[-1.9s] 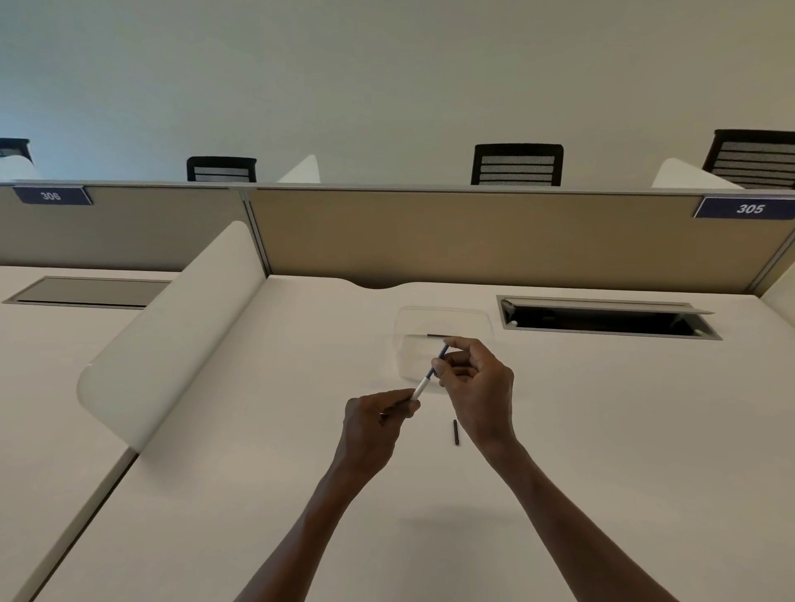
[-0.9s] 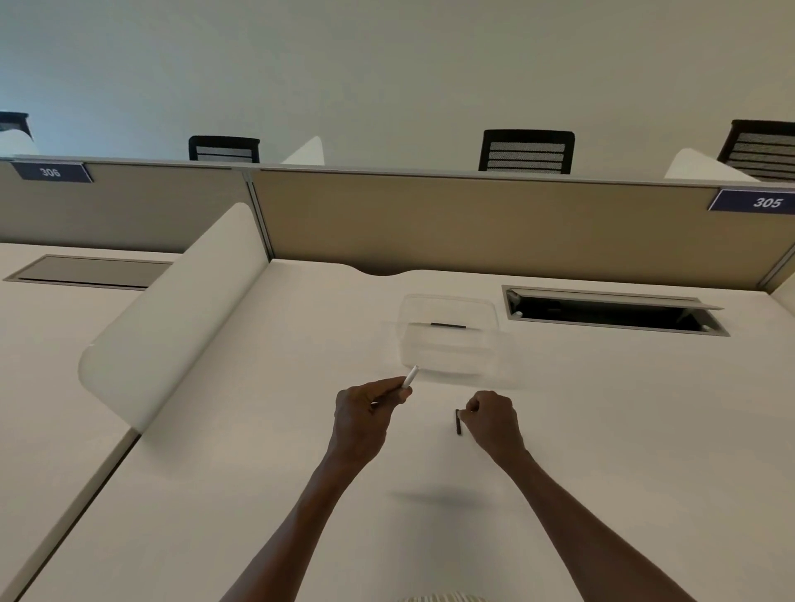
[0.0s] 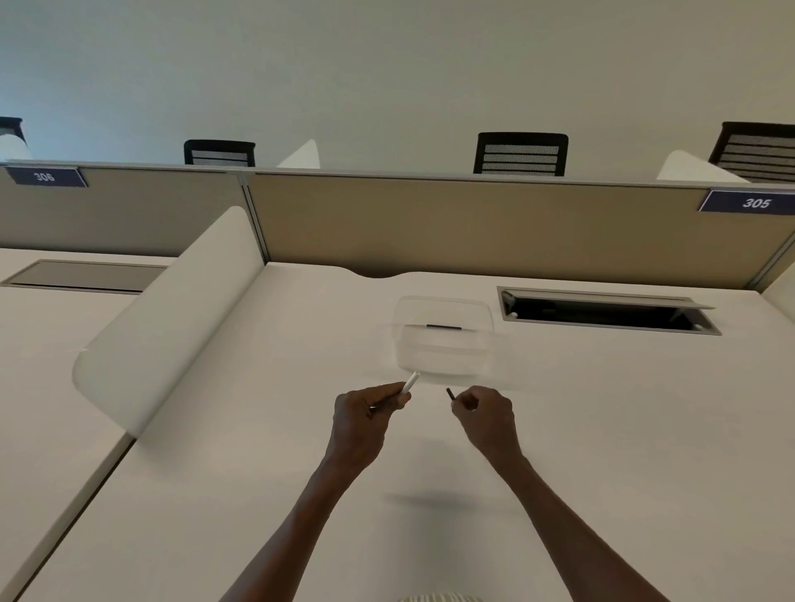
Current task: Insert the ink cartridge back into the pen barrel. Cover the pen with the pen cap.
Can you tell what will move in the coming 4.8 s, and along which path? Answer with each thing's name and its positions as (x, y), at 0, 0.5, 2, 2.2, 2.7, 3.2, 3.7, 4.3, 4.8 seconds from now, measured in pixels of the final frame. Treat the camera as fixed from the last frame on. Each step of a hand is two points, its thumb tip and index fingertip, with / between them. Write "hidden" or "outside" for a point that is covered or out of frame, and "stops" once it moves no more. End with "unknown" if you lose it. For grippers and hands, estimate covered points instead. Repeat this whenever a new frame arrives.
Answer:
white pen barrel with black cap: (404, 391) (407, 385) (411, 375) (391, 367) (368, 372) (366, 371) (356, 366) (353, 359) (352, 360)
small black pen end plug: (451, 395) (437, 365) hidden hidden (425, 376) hidden hidden hidden (407, 372)
left hand: (402, 399)/(407, 389) (402, 394)/(410, 385) (396, 383)/(392, 370) (408, 377)/(416, 382) (397, 366)/(409, 370) (399, 368)/(408, 370) (389, 368)/(396, 365) (384, 360)/(394, 358) (386, 359)/(395, 358)
right hand: (459, 406)/(459, 413) (450, 370)/(446, 366) (445, 378)/(441, 372) (442, 373)/(438, 365) (423, 386)/(424, 357) (420, 380)/(413, 371) (409, 375)/(405, 370) (409, 362)/(423, 383) (404, 377)/(410, 369)

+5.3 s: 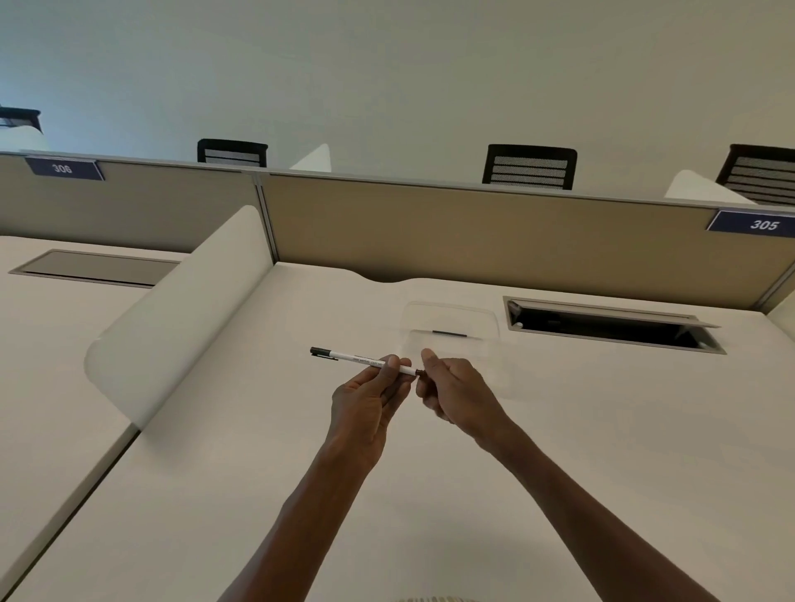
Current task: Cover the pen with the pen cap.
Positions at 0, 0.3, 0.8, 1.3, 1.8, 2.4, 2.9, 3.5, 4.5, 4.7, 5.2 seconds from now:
right hand: (425, 349)/(421, 395) (418, 374)/(427, 373) (423, 371)/(422, 391) (414, 378)/(432, 390) (413, 369)/(427, 392) (419, 374)/(423, 392) (415, 375)/(430, 395) (404, 375)/(424, 391) (409, 364)/(424, 388) (412, 354)/(410, 388) (420, 383)/(424, 380)

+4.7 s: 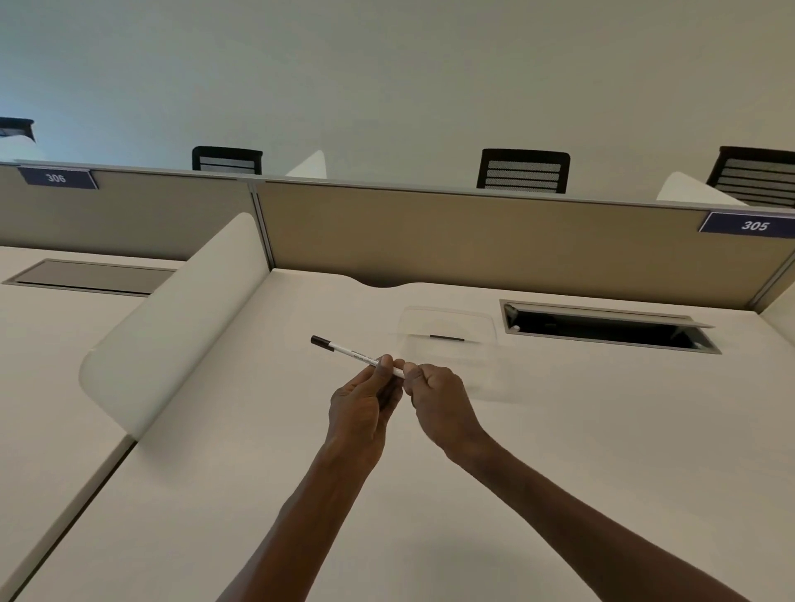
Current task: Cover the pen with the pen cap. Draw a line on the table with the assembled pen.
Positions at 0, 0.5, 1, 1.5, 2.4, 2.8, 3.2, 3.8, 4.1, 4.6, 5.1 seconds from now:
white pen barrel with black cap: (360, 356) (367, 357) (365, 349) (387, 358) (459, 369) (466, 361) (466, 367) stops
small black pen end plug: hidden hidden (417, 365) (432, 361) (480, 323) (472, 305) (481, 310) (489, 318) (488, 316) (485, 312) (491, 316)
left hand: (388, 361)/(401, 363) (398, 365)/(411, 370) (394, 353)/(406, 357) (409, 352)/(424, 361) (386, 422)/(365, 392) (384, 437)/(358, 407) (385, 437)/(359, 408) (384, 437)/(358, 408) (384, 437)/(358, 407) (384, 437)/(359, 408) (388, 408)/(381, 402)
right hand: (410, 359)/(408, 394) (418, 388)/(422, 386) (435, 340)/(406, 385) (415, 366)/(413, 352) (477, 330)/(467, 310) (472, 310)/(451, 319) (486, 294)/(485, 340) (487, 314)/(486, 346) (484, 315)/(481, 346) (484, 301)/(482, 340) (492, 304)/(485, 345)

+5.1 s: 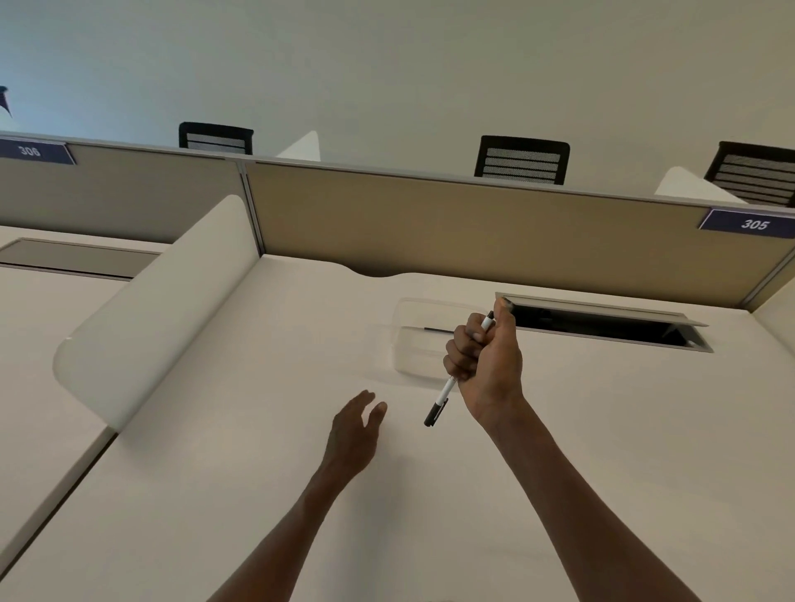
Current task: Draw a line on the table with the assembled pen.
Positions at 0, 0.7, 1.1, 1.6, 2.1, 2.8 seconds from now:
white pen barrel with black cap: (461, 369) (464, 365) (435, 365) (434, 409) (438, 433) (438, 438)
small black pen end plug: (492, 315) (512, 313) (490, 383) (464, 466) (445, 476) (438, 480)
left hand: (380, 405)/(374, 397) (430, 389)/(444, 408) (387, 378)/(391, 371) (403, 369)/(413, 350) (395, 384)/(388, 360) (394, 413)/(386, 392)
right hand: (493, 302)/(485, 345) (510, 299)/(499, 344) (484, 341)/(450, 358) (445, 436)/(446, 439) (440, 453)/(450, 459) (437, 448)/(448, 452)

